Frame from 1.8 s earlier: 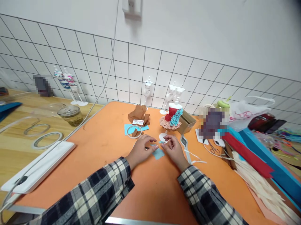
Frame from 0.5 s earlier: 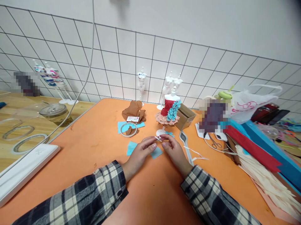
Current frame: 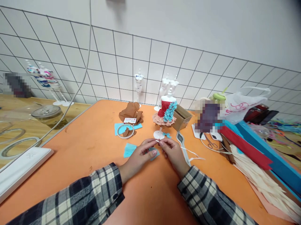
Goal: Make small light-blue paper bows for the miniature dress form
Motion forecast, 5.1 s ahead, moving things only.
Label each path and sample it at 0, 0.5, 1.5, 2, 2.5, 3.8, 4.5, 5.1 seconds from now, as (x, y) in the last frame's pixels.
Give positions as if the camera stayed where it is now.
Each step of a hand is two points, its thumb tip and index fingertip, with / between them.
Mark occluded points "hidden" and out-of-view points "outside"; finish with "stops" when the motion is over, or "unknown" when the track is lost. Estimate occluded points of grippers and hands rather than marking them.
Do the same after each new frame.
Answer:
short white tape strip: (158, 141) (157, 147) (156, 148) (157, 142) (160, 141) (156, 145) stops
left hand: (158, 151)/(161, 143) (153, 145)/(156, 151) (157, 148)/(154, 151) (149, 143)/(156, 141) (148, 142)/(159, 141) (157, 148)/(157, 145) stops
right hand: (159, 143)/(160, 145) (158, 147)/(160, 150) (157, 149)/(157, 151) (159, 145)/(157, 144) (163, 143)/(160, 141) (160, 148)/(157, 146) (157, 148)/(153, 147) (159, 147)/(155, 145)

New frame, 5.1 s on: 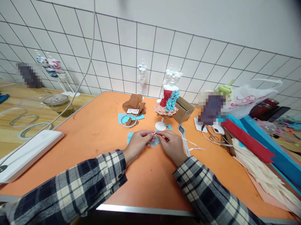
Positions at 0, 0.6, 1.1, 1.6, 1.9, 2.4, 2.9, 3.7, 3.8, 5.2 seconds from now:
short white tape strip: (155, 133) (156, 134) (159, 132) (159, 132) (187, 117) (188, 104) hidden hidden hidden hidden
left hand: (155, 134)/(156, 135) (157, 136)/(157, 139) (157, 137)/(157, 138) (148, 134)/(150, 133) (149, 134)/(152, 134) (156, 134)/(155, 137) (155, 133)/(156, 137) (156, 134)/(156, 138) (156, 134)/(156, 137) (156, 139)/(154, 141)
right hand: (159, 135)/(155, 133) (158, 137)/(157, 138) (161, 133)/(163, 134) (163, 134)/(163, 134) (184, 118)/(184, 119) (190, 106)/(190, 106) (190, 109)/(186, 107) (160, 141)/(157, 127) (156, 140)/(153, 132) (160, 140)/(158, 142)

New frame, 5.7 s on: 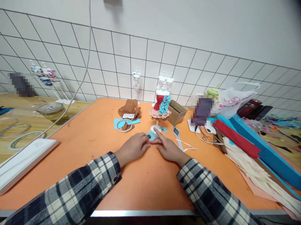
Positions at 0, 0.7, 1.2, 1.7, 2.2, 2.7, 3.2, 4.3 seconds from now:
light-blue paper piece for a bow: (152, 137) (152, 145) (156, 148) (154, 146) (156, 144) (154, 143) (155, 144) (153, 147)
small black thread snips: (149, 136) (143, 137) stops
left hand: (148, 145)/(147, 146) (141, 138)/(141, 138) (157, 154)/(154, 152) (153, 151)/(152, 154) (155, 150)/(155, 153) (153, 149)/(154, 152) (155, 149)/(154, 151) (148, 149)/(149, 152)
right hand: (159, 146)/(155, 128) (161, 150)/(153, 135) (161, 147)/(161, 125) (159, 152)/(157, 130) (159, 151)/(156, 131) (158, 149)/(154, 133) (158, 149)/(155, 132) (163, 146)/(158, 126)

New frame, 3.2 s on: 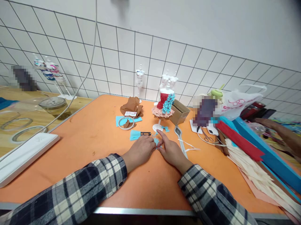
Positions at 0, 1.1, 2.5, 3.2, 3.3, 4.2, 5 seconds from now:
left hand: (157, 147)/(156, 149) (149, 148)/(151, 150) (152, 147)/(151, 149) stops
right hand: (160, 148)/(157, 130) (165, 145)/(161, 124) (157, 148)/(157, 129) (163, 148)/(161, 127) (167, 146)/(167, 124) (167, 147)/(168, 123) (162, 145)/(162, 126)

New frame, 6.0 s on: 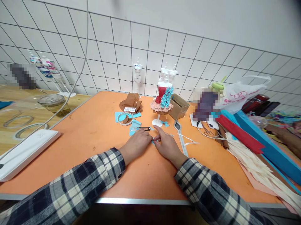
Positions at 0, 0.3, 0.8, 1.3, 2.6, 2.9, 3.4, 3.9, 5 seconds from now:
light-blue paper piece for a bow: (153, 141) (154, 141) (154, 140) (154, 140) (151, 129) (153, 129) (146, 121) (146, 122) (154, 130)
left hand: (152, 141)/(151, 143) (152, 141)/(150, 143) (153, 141)/(151, 143) (153, 141)/(152, 143) (148, 131)/(149, 133) (150, 131)/(150, 133) (145, 124)/(144, 126) (146, 126)/(147, 127) (151, 132)/(151, 132)
right hand: (155, 142)/(153, 127) (156, 141)/(153, 127) (157, 142)/(154, 127) (157, 141)/(154, 127) (154, 136)/(155, 137) (155, 136)/(153, 136) (175, 125)/(173, 125) (168, 117)/(167, 115) (151, 136)/(154, 127)

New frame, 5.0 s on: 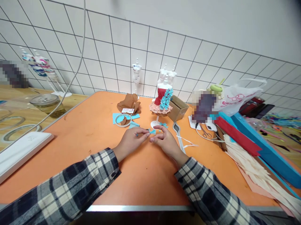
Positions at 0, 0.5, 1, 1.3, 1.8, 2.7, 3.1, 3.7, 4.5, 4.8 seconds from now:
light-blue paper piece for a bow: (153, 132) (155, 134) (153, 133) (155, 133) (155, 133) (154, 150) (153, 143) (150, 141) (150, 141) (153, 132)
left hand: (149, 134)/(150, 135) (151, 136)/(152, 137) (151, 135)/(151, 137) (151, 136)/(152, 137) (151, 138)/(153, 137) (148, 146)/(151, 149) (148, 141)/(148, 145) (148, 141)/(149, 142) (151, 140)/(149, 144) (148, 135)/(148, 136)
right hand: (150, 139)/(153, 130) (151, 137)/(152, 135) (150, 137)/(151, 134) (152, 135)/(154, 134) (152, 136)/(154, 135) (153, 144)/(153, 140) (156, 135)/(154, 137) (151, 140)/(151, 140) (156, 139)/(153, 139) (155, 134)/(152, 140)

